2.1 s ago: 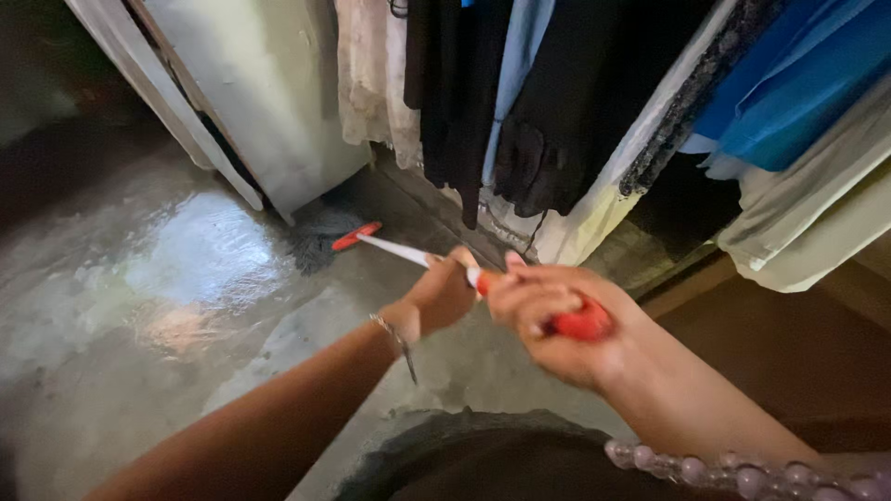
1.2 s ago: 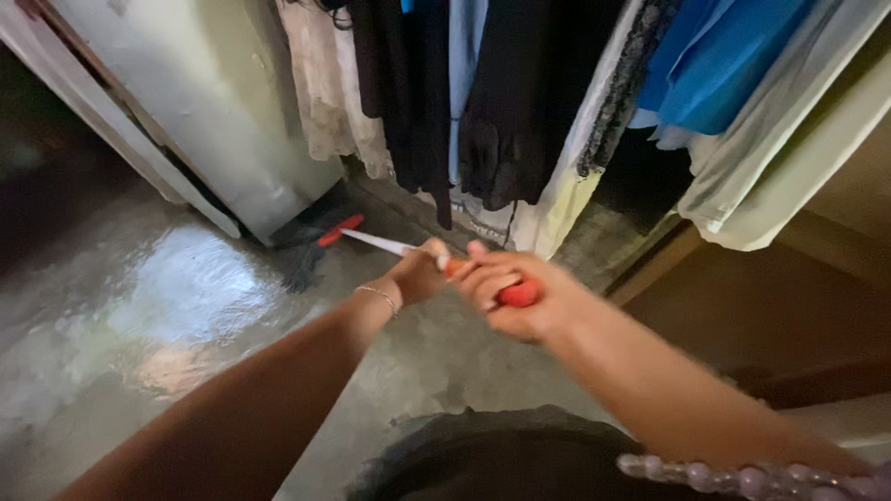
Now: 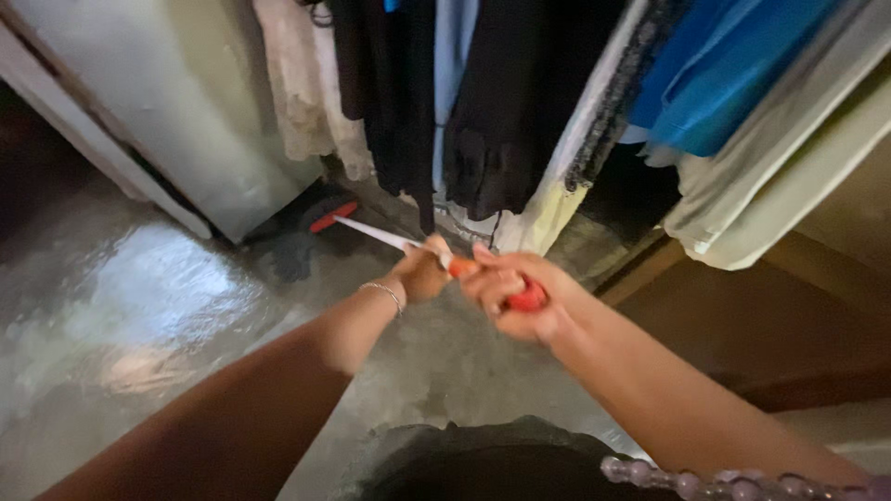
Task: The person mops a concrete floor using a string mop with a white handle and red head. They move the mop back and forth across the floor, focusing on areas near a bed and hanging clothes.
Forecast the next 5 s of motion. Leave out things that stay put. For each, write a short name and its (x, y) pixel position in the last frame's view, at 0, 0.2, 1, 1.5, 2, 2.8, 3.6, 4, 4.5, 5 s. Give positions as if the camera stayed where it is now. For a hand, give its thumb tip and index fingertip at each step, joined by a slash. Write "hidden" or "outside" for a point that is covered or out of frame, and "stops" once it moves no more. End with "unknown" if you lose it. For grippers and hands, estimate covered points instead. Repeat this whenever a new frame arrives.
string mop with white handle and red head: (397, 241) (411, 244) (428, 260) (393, 245) (376, 255) (237, 355) outside outside outside outside
left hand: (449, 272)/(446, 267) (466, 284)/(466, 269) (442, 298)/(438, 251) (393, 302)/(382, 242) (423, 307)/(419, 259) (340, 349)/(333, 348) (184, 482)/(169, 497) (146, 478)/(138, 481) outside outside/(171, 478)
right hand: (481, 246)/(455, 258) (516, 247)/(479, 258) (537, 282)/(515, 271) (492, 244)/(494, 257) (465, 273)/(454, 285) (366, 333)/(379, 343) (133, 486)/outside (104, 490)/outside outside (183, 476)/outside

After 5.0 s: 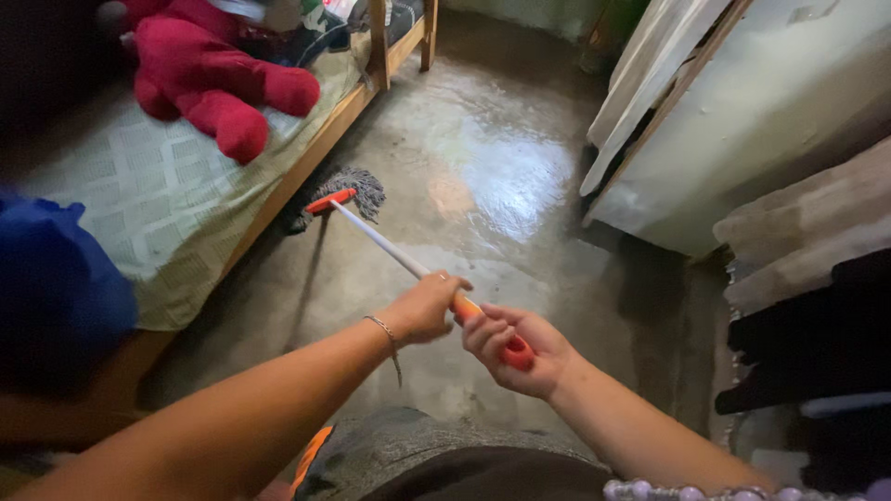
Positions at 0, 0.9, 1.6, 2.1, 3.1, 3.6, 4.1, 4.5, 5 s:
string mop with white handle and red head: (401, 257) (392, 272) (357, 318) (389, 279) (330, 302) (354, 309) (367, 319) (328, 327) (327, 316)
left hand: (441, 318)/(463, 290) (438, 336)/(432, 288) (436, 364)/(435, 325) (395, 357)/(382, 304) (381, 366)/(368, 330) (374, 362)/(360, 321) (381, 355)/(360, 305) (378, 353)/(370, 305) (366, 355)/(364, 306)
right hand: (490, 306)/(469, 314) (446, 294)/(442, 310) (470, 354)/(492, 370) (419, 341)/(421, 325) (368, 304)/(373, 303) (378, 355)/(392, 344) (477, 350)/(490, 357) (383, 366)/(423, 375) (393, 348)/(389, 333)

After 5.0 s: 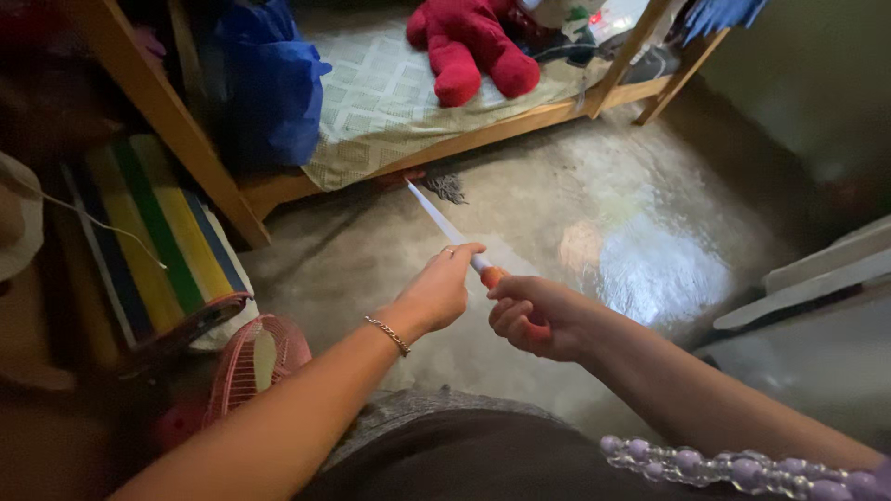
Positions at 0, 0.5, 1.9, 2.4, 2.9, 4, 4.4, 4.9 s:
string mop with white handle and red head: (454, 235) (484, 241) (463, 263) (449, 267) (423, 265) (397, 249) (409, 276) (389, 270)
left hand: (453, 287)/(478, 251) (458, 290)/(486, 252) (450, 277)/(476, 258) (430, 265)/(444, 261) (423, 253)/(423, 232) (393, 257)/(400, 228) (393, 263)/(402, 235) (371, 263)/(379, 238)
right hand: (488, 293)/(491, 281) (573, 283)/(558, 272) (559, 339)/(561, 337) (587, 353)/(560, 334) (472, 329)/(469, 305) (441, 308)/(445, 288) (511, 364)/(477, 327) (488, 334)/(467, 330)

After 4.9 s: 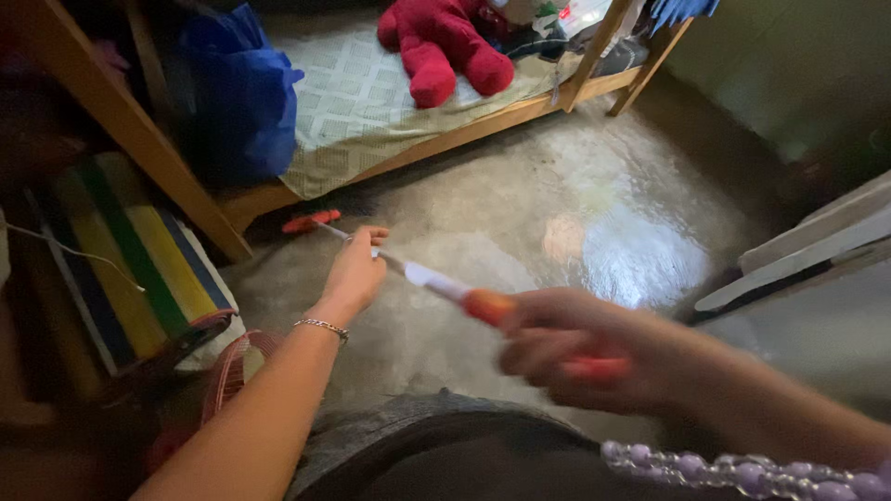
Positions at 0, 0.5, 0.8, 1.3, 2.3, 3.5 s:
string mop with white handle and red head: (398, 266) (360, 264) (402, 265) (398, 266) (444, 290) (532, 210)
left hand: (377, 263)/(381, 237) (362, 269)/(368, 237) (357, 279)/(367, 245) (383, 289)/(408, 250) (488, 325)/(485, 322) (487, 281)/(493, 235)
right hand: (509, 313)/(485, 314) (389, 296)/(405, 291) (549, 311)/(547, 305) (461, 310)/(454, 295) (574, 334)/(536, 322) (606, 260)/(572, 256)

